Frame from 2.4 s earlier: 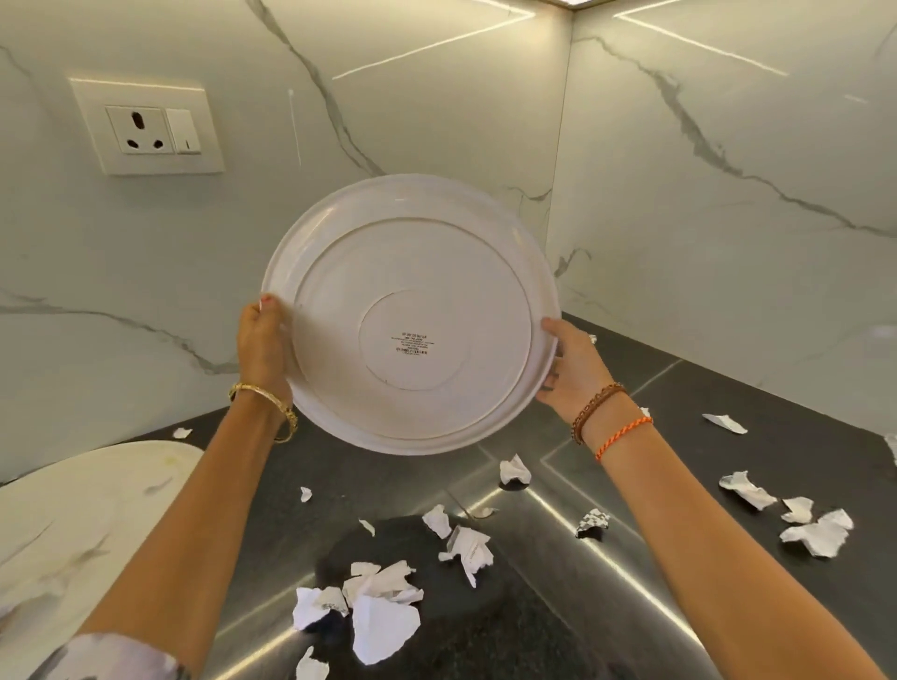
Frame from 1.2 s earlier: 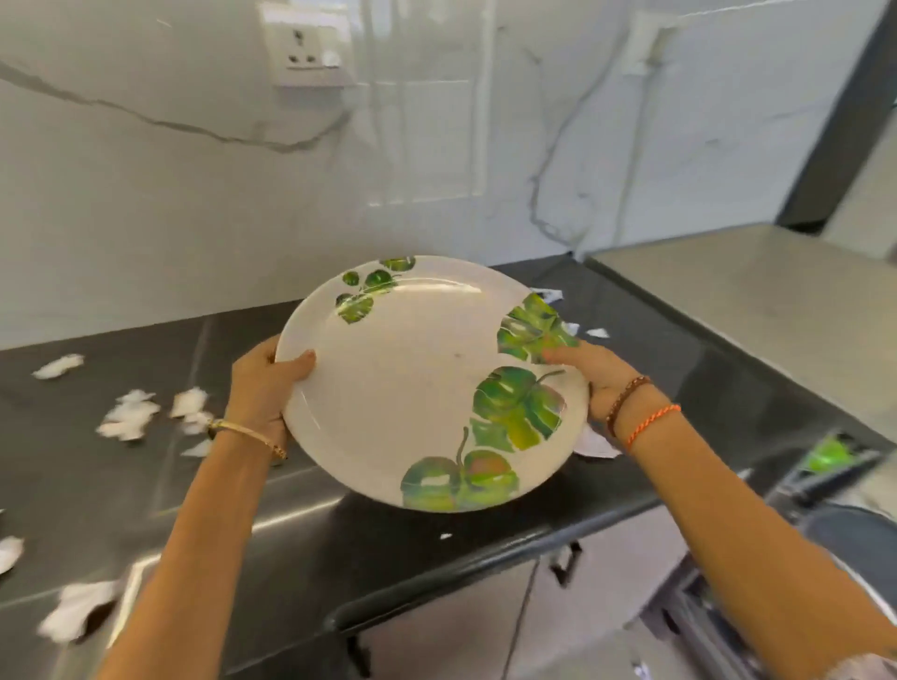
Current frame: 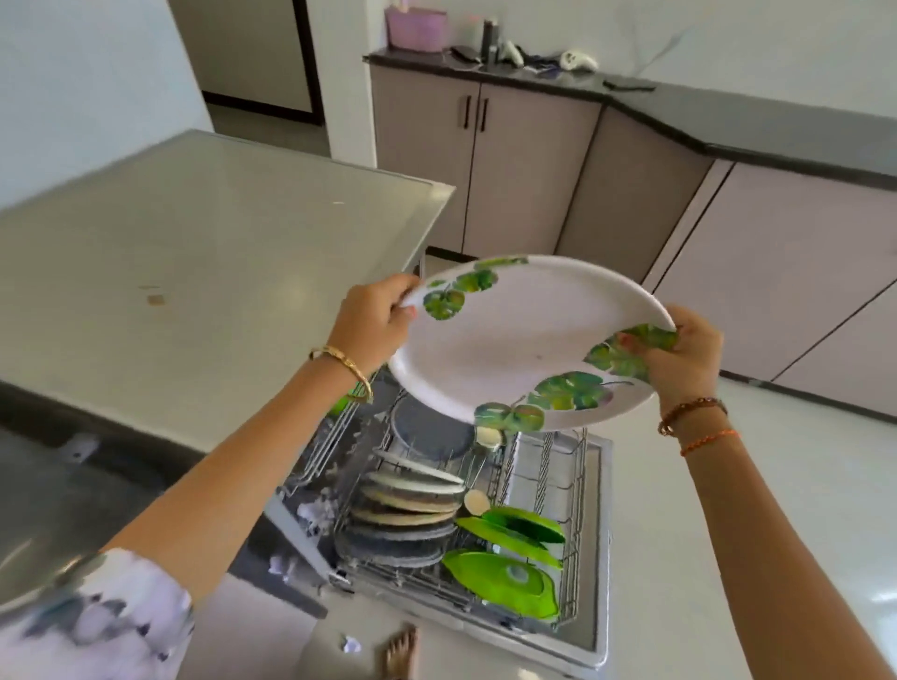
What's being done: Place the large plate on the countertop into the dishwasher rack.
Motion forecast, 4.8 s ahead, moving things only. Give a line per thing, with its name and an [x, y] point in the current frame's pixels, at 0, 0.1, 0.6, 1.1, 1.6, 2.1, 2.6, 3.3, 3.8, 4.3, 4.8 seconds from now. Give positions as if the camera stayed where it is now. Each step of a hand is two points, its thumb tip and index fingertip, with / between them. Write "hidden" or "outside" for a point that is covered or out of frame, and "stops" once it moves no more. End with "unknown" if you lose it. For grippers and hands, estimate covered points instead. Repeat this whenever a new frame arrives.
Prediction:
large white plate with green leaf print: [533, 342] [551, 336] [510, 346] [469, 366] [453, 377] [455, 379] [467, 376] [460, 373] [463, 372] [465, 365] [467, 372]
left hand: [410, 302]/[418, 282] [434, 292]/[439, 279] [480, 296]/[482, 297] [441, 328]/[443, 327] [426, 342]/[428, 341] [433, 348]/[430, 342] [448, 351]/[453, 337] [439, 355]/[445, 330] [448, 349]/[455, 321] [456, 356]/[469, 337] [474, 332]/[477, 323]
right hand: [619, 343]/[626, 317] [628, 325]/[632, 305] [557, 327]/[545, 311] [504, 365]/[492, 348] [484, 370]/[473, 357] [485, 359]/[474, 349] [493, 367]/[493, 347] [506, 361]/[493, 351] [497, 361]/[495, 340] [507, 362]/[505, 350] [522, 301]/[522, 300]

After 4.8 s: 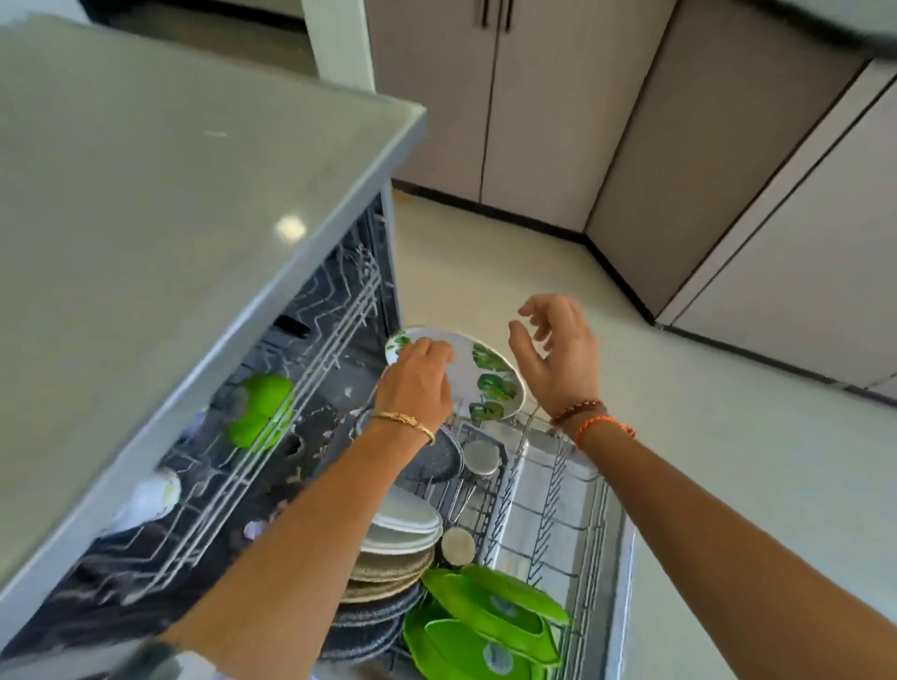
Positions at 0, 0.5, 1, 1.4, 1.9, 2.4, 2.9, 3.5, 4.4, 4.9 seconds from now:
left hand: [440, 358]/[449, 340] outside unknown
right hand: [516, 320]/[520, 313] outside unknown

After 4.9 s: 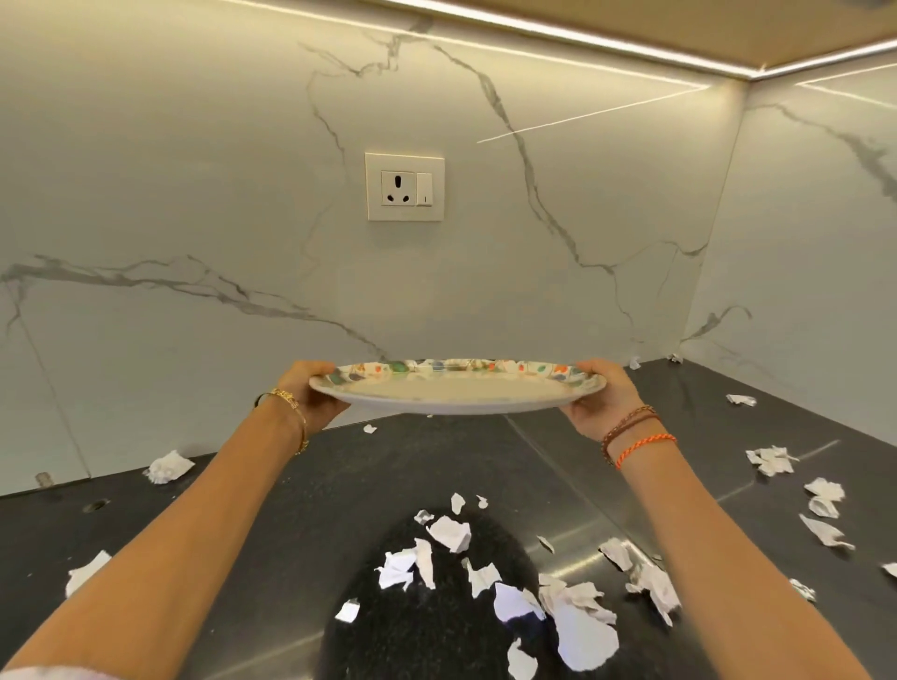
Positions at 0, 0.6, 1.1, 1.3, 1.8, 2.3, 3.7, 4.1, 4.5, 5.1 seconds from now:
large white plate with colourful patterned rim: [457, 386] [621, 495] outside hidden hidden hidden hidden hidden hidden hidden
left hand: [338, 374]/[351, 375] [489, 442]/[487, 413] outside unknown
right hand: [571, 372]/[560, 373] [794, 508]/[797, 488] unknown

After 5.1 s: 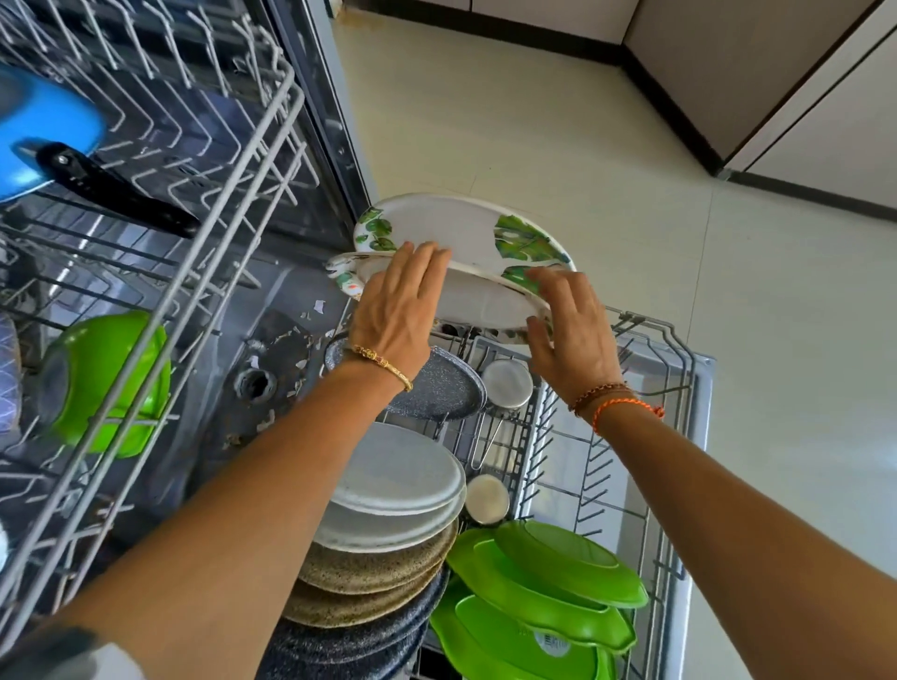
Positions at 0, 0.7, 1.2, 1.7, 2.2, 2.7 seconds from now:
lower dishwasher wire rack with plates: [484, 494] [484, 494] [484, 494] [484, 494] [484, 494] [501, 455]
left hand: [404, 319]/[434, 251] [624, 396]/[589, 418] outside outside outside [681, 655]/[684, 611]
right hand: [533, 316]/[527, 272] [832, 623]/[837, 533] unknown

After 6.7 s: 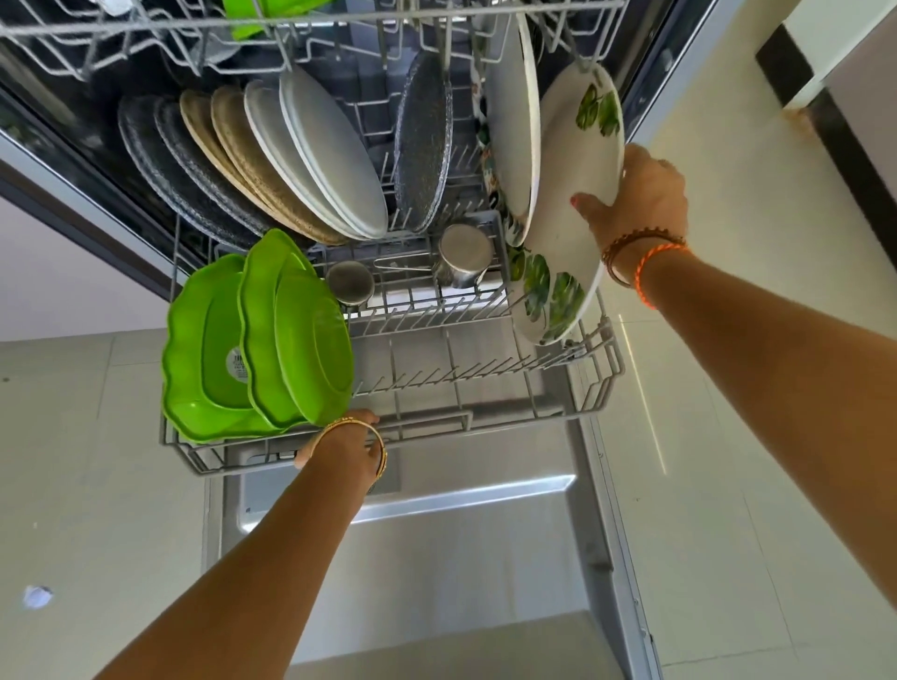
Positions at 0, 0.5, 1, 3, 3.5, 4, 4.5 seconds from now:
large white plate with green leaf print: [569, 203] [482, 174] stops
lower dishwasher wire rack with plates: hidden [391, 284] [389, 281] [376, 186] [374, 175] [370, 163] [368, 153]
right hand: [577, 188]/[618, 161] [518, 309]/[606, 278] [468, 403]/[453, 415] [414, 230]/[432, 257] [412, 205]/[444, 234] [417, 201]/[431, 225] [417, 179]/[424, 206]

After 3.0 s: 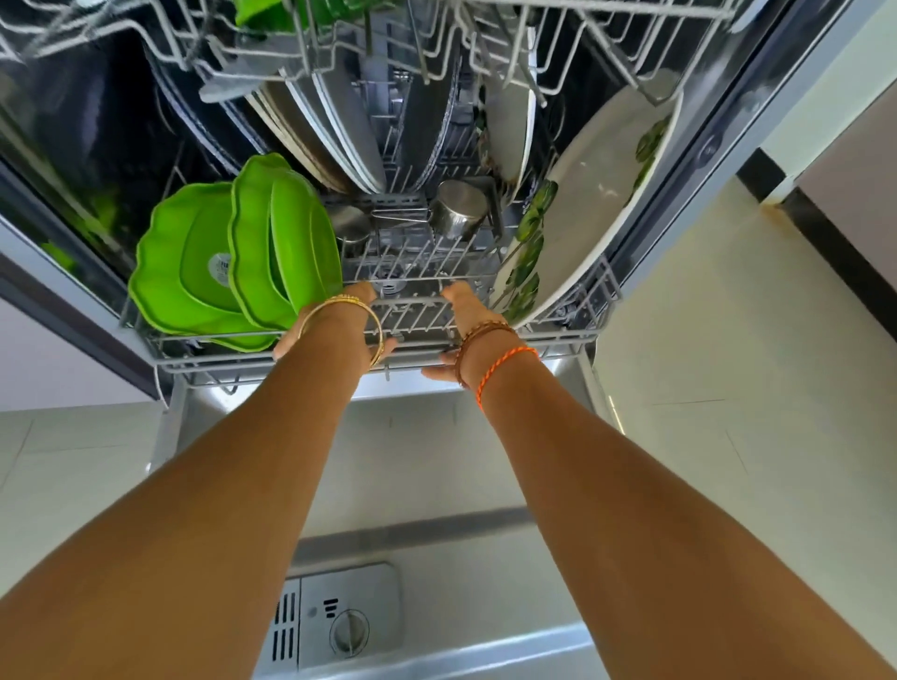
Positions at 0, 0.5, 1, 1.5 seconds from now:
lower dishwasher wire rack with plates: [392, 238] [391, 226] [387, 213] [385, 204]
left hand: [382, 289]/[357, 307] [375, 255]/[359, 279] [370, 238]/[361, 262] [366, 227]/[355, 255]
right hand: [437, 289]/[451, 323] [435, 260]/[465, 298] [440, 257]/[450, 287] [440, 234]/[443, 266]

